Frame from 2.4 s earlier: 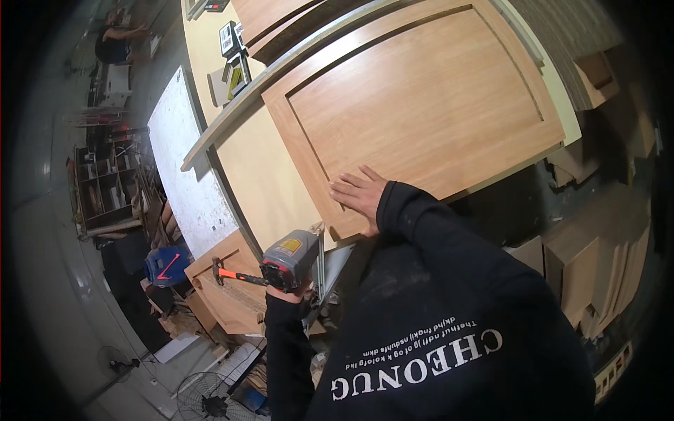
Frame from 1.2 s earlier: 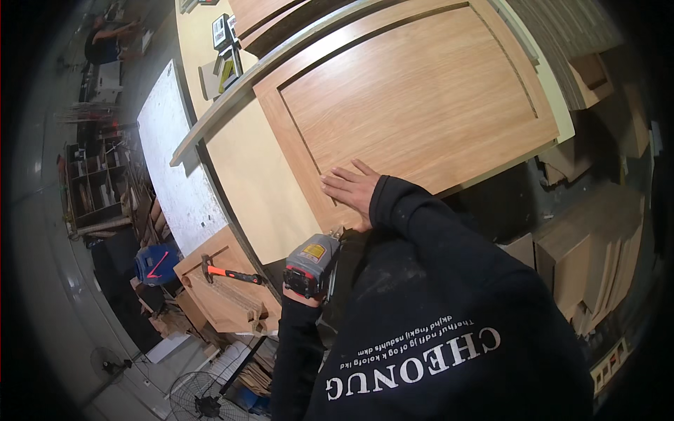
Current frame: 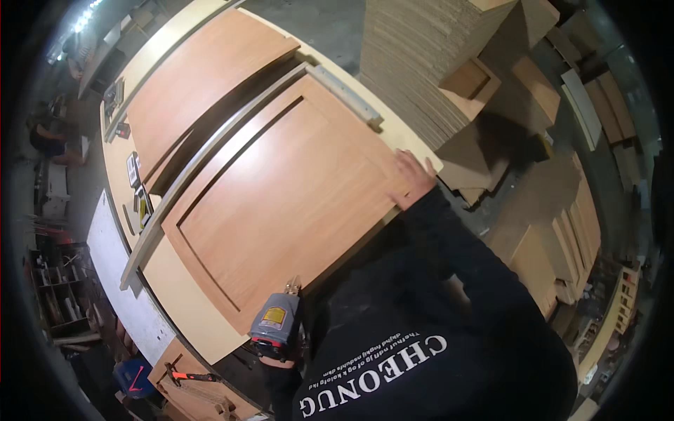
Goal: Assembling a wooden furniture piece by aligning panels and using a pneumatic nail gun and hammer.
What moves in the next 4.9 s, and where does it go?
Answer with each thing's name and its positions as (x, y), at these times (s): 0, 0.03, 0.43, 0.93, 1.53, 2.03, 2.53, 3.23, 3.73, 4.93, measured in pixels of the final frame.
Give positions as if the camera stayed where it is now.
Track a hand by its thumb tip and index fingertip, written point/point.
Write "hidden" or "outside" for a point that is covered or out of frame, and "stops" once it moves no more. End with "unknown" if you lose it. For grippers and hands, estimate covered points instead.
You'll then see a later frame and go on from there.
grey pneumatic nail gun: (278, 321) (286, 309) (359, 237) (369, 226) (366, 231) (377, 248) (381, 253) (319, 291) (322, 277) (329, 309)
left hand: (299, 327)/(291, 304) (308, 319)/(300, 295) (380, 260)/(372, 231) (389, 247)/(375, 223) (386, 249)/(370, 227) (391, 259)/(385, 239) (399, 264)/(392, 242) (344, 296)/(323, 292) (346, 284)/(327, 279) (354, 318)/(328, 310)
right hand: (384, 200)/(387, 166) (400, 186)/(405, 155) (408, 190)/(404, 177) (411, 201)/(388, 168) (413, 200)/(388, 171) (413, 196)/(391, 167) (413, 199)/(389, 171) (417, 197)/(393, 167) stops

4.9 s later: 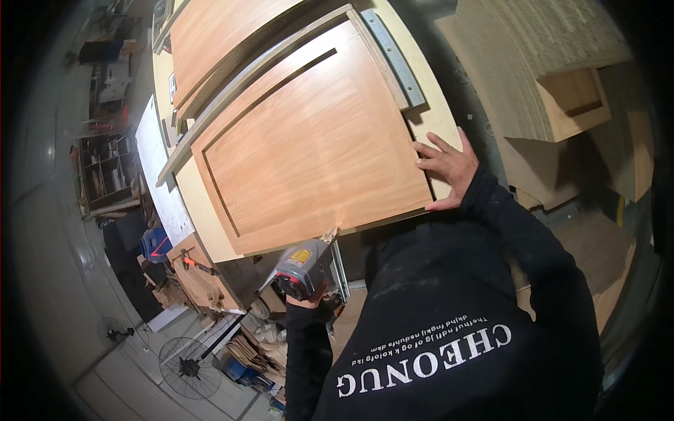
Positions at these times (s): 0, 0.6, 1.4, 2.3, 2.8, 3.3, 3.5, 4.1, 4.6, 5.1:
grey pneumatic nail gun: (306, 267) (265, 256) (268, 272) (263, 272) (246, 259) (254, 285) (244, 285) (204, 236) (182, 179) (183, 159)
left hand: (322, 285)/(307, 267) (273, 266)/(267, 258) (282, 283)/(275, 272) (276, 285)/(261, 268) (257, 271)/(249, 259) (267, 299)/(257, 281) (258, 296)/(239, 283) (211, 239)/(208, 238) (188, 189)/(188, 185) (189, 165)/(188, 166)
right hand: (433, 208)/(422, 163) (350, 228)/(335, 204) (350, 227)/(336, 204) (334, 230)/(320, 208) (299, 237)/(283, 220) (298, 240)/(280, 223) (299, 237)/(280, 219) (316, 230)/(301, 213) (323, 243)/(312, 223) (395, 123)/(395, 100)

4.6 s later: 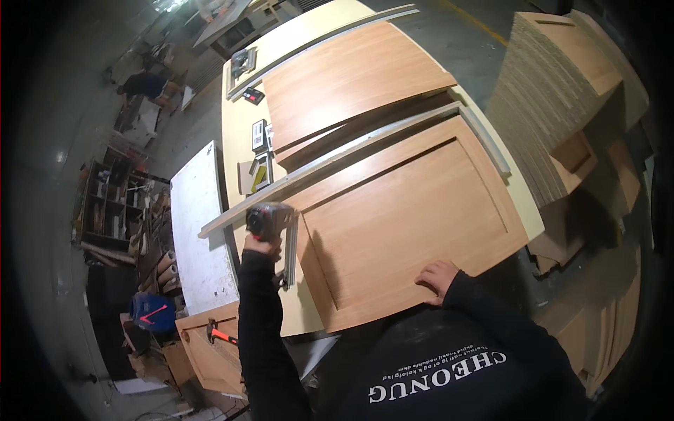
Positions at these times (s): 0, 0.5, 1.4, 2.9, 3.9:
grey pneumatic nail gun: (272, 224) (273, 206) (279, 198) (384, 132) (409, 116)
left hand: (278, 237)/(277, 234) (280, 213)/(277, 215) (288, 210)/(285, 206) (391, 142)/(387, 142) (421, 130)/(415, 124)
right hand: (429, 300)/(421, 281) (486, 190)/(488, 172) (483, 189)/(491, 165) unknown

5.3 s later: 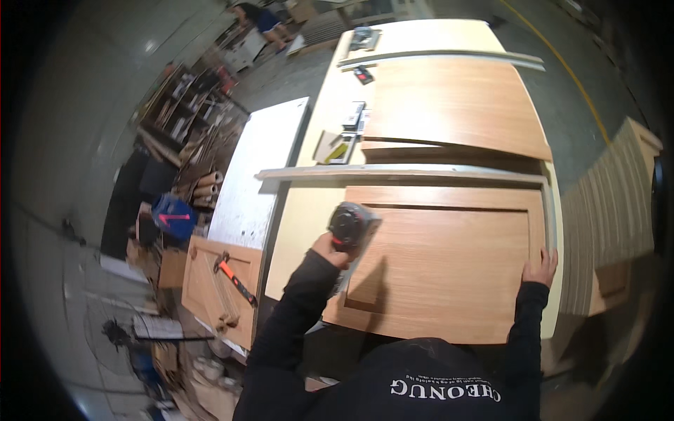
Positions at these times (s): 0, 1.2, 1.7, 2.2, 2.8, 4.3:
grey pneumatic nail gun: (353, 229) (294, 238) stops
orange-handled claw hammer: hidden (235, 263) (248, 269) (199, 232) (212, 210) (277, 73)
framed wooden door panel: (442, 263) (454, 251) (453, 287) (424, 217) (447, 214) (446, 199)
left hand: (360, 250)/(357, 239) (256, 279)/(247, 277) (263, 278)/(259, 276) (200, 239)/(213, 226) (208, 240)/(234, 224) (289, 143)/(294, 83)
right hand: (529, 266)/(545, 248) (449, 330)/(453, 311) (455, 368)/(473, 337) (464, 263)/(482, 229) (474, 221)/(528, 204) (455, 175)/(462, 154)

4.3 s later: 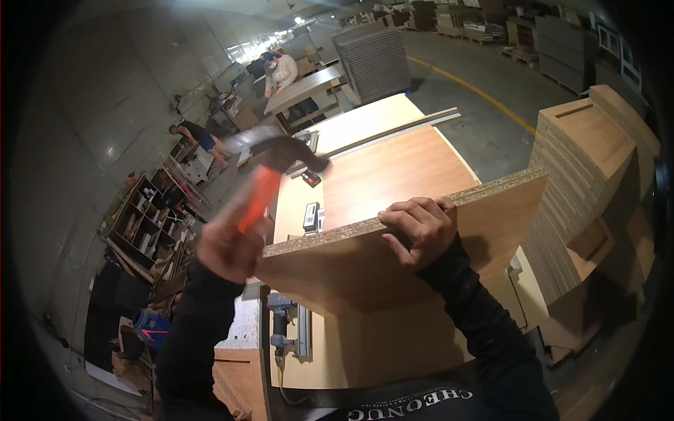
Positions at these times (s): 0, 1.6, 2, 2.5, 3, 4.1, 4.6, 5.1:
orange-handled claw hammer: (260, 196) (501, 162) (498, 98) (542, 154) (507, 166) (233, 329) (228, 290) (245, 390)
framed wooden door panel: (400, 258) (410, 250) (415, 249) (419, 252) (399, 255) (392, 271) (374, 268) (414, 301)
left hand: (276, 242)/(272, 201) (443, 180)/(459, 141) (453, 133)/(451, 93) (485, 164)/(499, 122) (462, 195)/(478, 154) (246, 338)/(233, 312) (243, 304)/(234, 274) (254, 398)/(243, 388)
right hand: (391, 235)/(390, 219) (500, 196)/(514, 174) (498, 197)/(512, 167) (497, 199)/(507, 171) (492, 205)/(491, 177) (326, 276)/(318, 269) (328, 265)/(323, 258) (415, 325)/(408, 305)

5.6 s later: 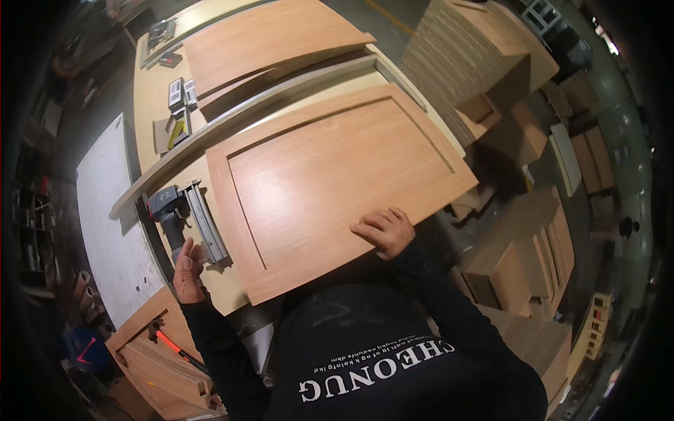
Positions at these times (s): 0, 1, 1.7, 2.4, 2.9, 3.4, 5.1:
framed wooden door panel: (339, 184) (321, 172) (325, 164) (325, 164) (324, 154) (342, 195) (310, 146)
left hand: (186, 257)/(190, 241) (334, 212)/(305, 198) (346, 248)/(325, 230) (323, 262)/(306, 240) (251, 238)/(219, 250) (276, 273)/(241, 268) (170, 258)/(160, 249)
right hand: (373, 243)/(359, 222) (395, 213)/(392, 186) (396, 214)/(393, 185) (413, 211)/(416, 185) (417, 167)/(427, 157) (435, 188)/(438, 185) (484, 79)/(465, 68)

